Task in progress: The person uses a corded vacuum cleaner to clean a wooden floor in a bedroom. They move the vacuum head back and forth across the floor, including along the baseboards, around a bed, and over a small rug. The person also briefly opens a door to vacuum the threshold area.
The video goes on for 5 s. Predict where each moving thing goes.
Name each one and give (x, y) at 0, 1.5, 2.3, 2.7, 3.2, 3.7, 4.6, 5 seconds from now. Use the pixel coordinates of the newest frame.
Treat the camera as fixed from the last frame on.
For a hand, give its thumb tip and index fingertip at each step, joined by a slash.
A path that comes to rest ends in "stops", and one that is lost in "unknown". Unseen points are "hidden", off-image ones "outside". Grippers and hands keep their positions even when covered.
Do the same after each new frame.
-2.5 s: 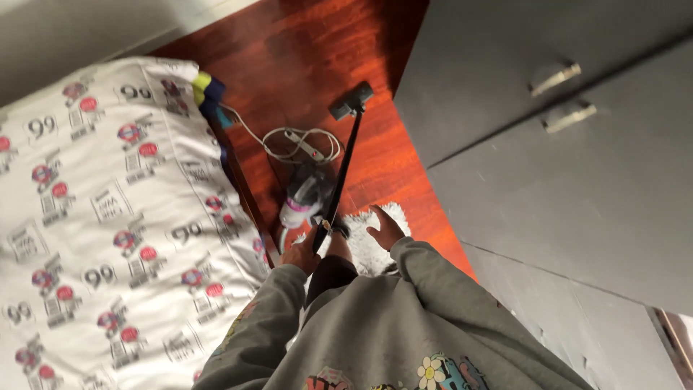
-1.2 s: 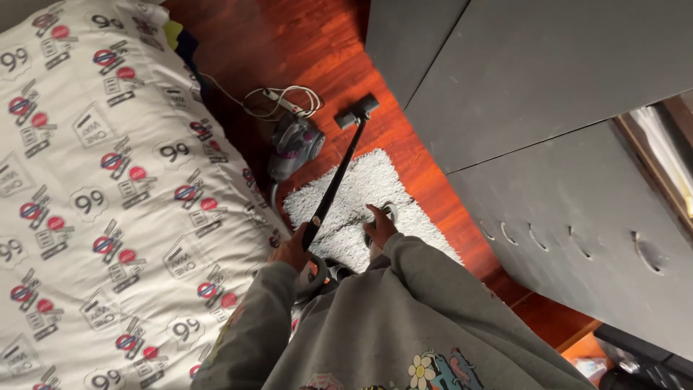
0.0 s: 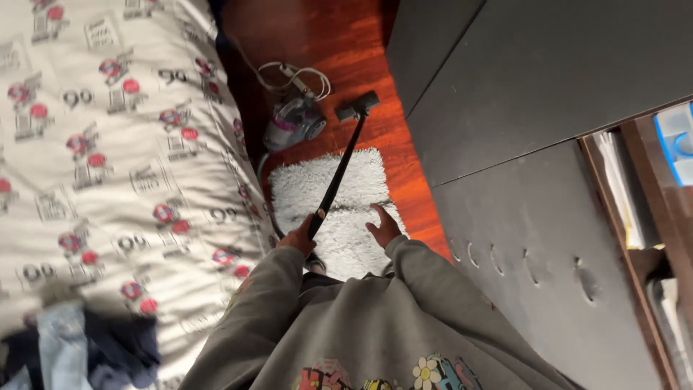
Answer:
vacuum cleaner with black wand: (342, 167) (356, 211) (388, 203) (399, 165) (409, 144) (367, 51) outside outside
left hand: (314, 243)/(311, 213) (344, 300)/(338, 273) (375, 293)/(367, 264) (387, 235)/(380, 209) (397, 217)/(389, 194) (349, 121)/(346, 101) outside outside
right hand: (367, 223)/(371, 205) (407, 250)/(402, 236) (410, 248)/(406, 234) (421, 240)/(417, 226) (418, 216)/(416, 204) (390, 128)/(392, 119) outside outside

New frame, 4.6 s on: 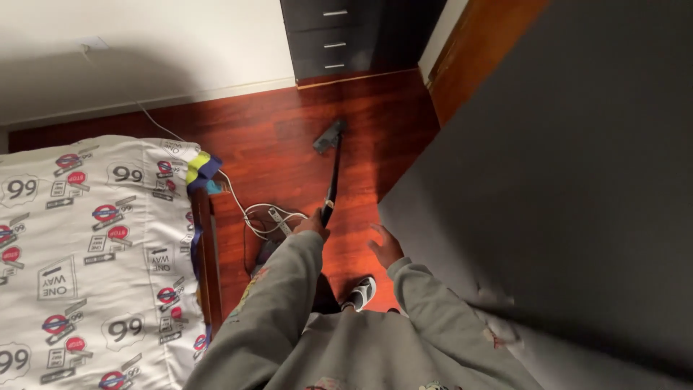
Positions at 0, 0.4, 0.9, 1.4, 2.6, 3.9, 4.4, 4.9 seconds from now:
vacuum cleaner with black wand: (335, 175) (337, 143) (306, 112) (329, 71) (366, 41) (416, 65) (414, 38) (386, 31)
wooden door with brass knob: (476, 49) (476, 49) (476, 49) (476, 49) (476, 49) (561, 10) (542, 25) (517, 30)
left hand: (329, 232)/(319, 211) (342, 187)/(332, 174) (293, 164)/(295, 150) (329, 111)/(326, 93) (372, 61)/(365, 74) (435, 96)/(428, 108) (431, 55)/(425, 80) (375, 66)/(383, 50)
right hand: (368, 239)/(371, 223) (337, 185)/(339, 158) (299, 149)/(297, 134) (327, 113)/(321, 90) (386, 76)/(389, 75) (584, 76)/(592, 78) (548, 82)/(553, 88) (469, 37)/(481, 49)

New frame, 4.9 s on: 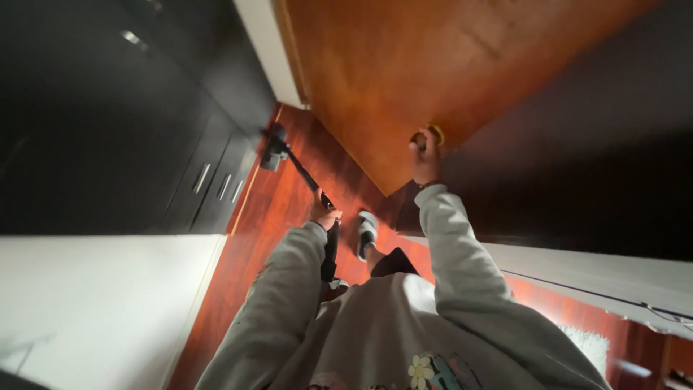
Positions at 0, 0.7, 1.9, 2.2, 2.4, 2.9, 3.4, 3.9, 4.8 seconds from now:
vacuum cleaner with black wand: (306, 177) (340, 254) (394, 307) (390, 273) (396, 251) (393, 224) (378, 222) (390, 214) (395, 198)
wooden door with brass knob: (417, 70) (359, 115) (189, 85) stops
left hand: (340, 214)/(321, 189) (371, 287)/(354, 282) (440, 360)/(421, 352) (449, 361)/(417, 341) (445, 353)/(422, 352) (415, 313)/(397, 307) (389, 301)/(372, 302) (404, 292)/(386, 292) (410, 270)/(399, 247)
right hand: (415, 139)/(423, 126) (368, 226)/(363, 198) (420, 343)/(402, 348) (406, 291)/(391, 289) (397, 277)/(392, 268) (405, 260)/(392, 242) (386, 258)/(385, 250) (397, 252)/(393, 240) (395, 232)/(390, 221)

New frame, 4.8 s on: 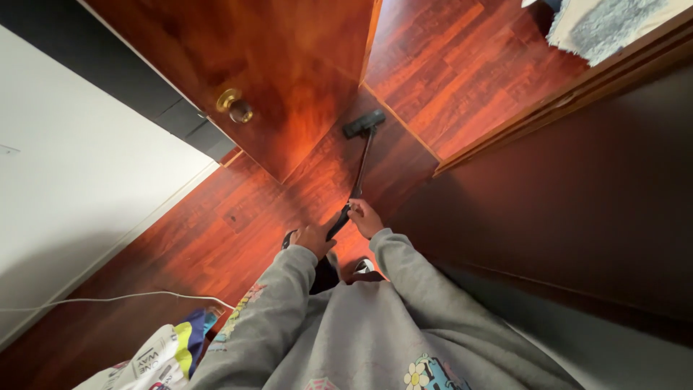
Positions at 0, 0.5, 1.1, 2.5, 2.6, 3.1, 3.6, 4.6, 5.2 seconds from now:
vacuum cleaner with black wand: (360, 177) (352, 145) (358, 142) (320, 163) (326, 158) (325, 167) (366, 147) (431, 65) (466, 56)
left hand: (334, 241)/(337, 216) (314, 195)/(334, 174) (325, 184)/(347, 167) (265, 154)/(298, 162) (272, 152)/(304, 155) (269, 167)/(298, 180) (322, 154)/(346, 142) (383, 78)/(399, 66) (417, 69)/(437, 65)
right hand: (348, 212)/(350, 201) (342, 183)/(348, 176) (342, 189)/(352, 184) (269, 186)/(298, 186) (266, 192)/(293, 193) (275, 200)/(296, 200) (308, 198)/(327, 193) (380, 136)/(393, 132) (386, 151)/(396, 146)

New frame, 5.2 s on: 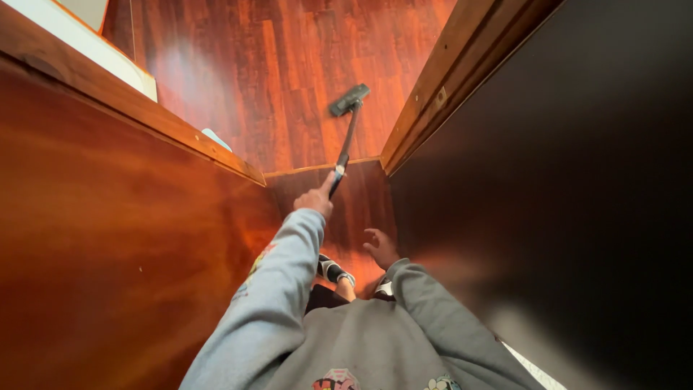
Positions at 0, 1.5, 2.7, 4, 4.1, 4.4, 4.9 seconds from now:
vacuum cleaner with black wand: (346, 146) (323, 87) (336, 58) (358, 160) (362, 163) (370, 189) (323, 146)
left hand: (327, 199)/(334, 174) (297, 169)/(300, 140) (314, 113)/(319, 88) (362, 202)/(343, 179) (368, 205)/(346, 184) (382, 230)/(370, 208) (332, 184)/(325, 176)
right hand: (365, 245)/(365, 231) (308, 147)/(306, 134) (335, 124)/(326, 108) (329, 270)/(345, 245) (335, 279)/(353, 254) (358, 295)/(374, 275) (332, 246)/(338, 228)

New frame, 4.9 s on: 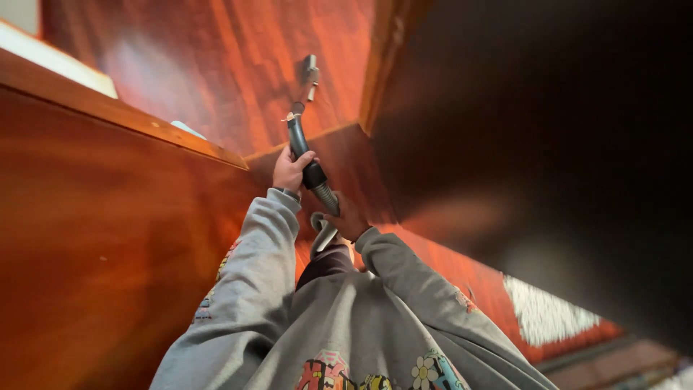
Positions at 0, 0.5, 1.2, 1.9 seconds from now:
vacuum cleaner with black wand: (296, 113) (221, 69) outside outside
left hand: (312, 152)/(304, 145) (244, 106)/(239, 103) outside outside
right hand: (324, 214)/(327, 195) (263, 161)/(263, 141) (198, 37)/(197, 19) (170, 33)/(160, 26)

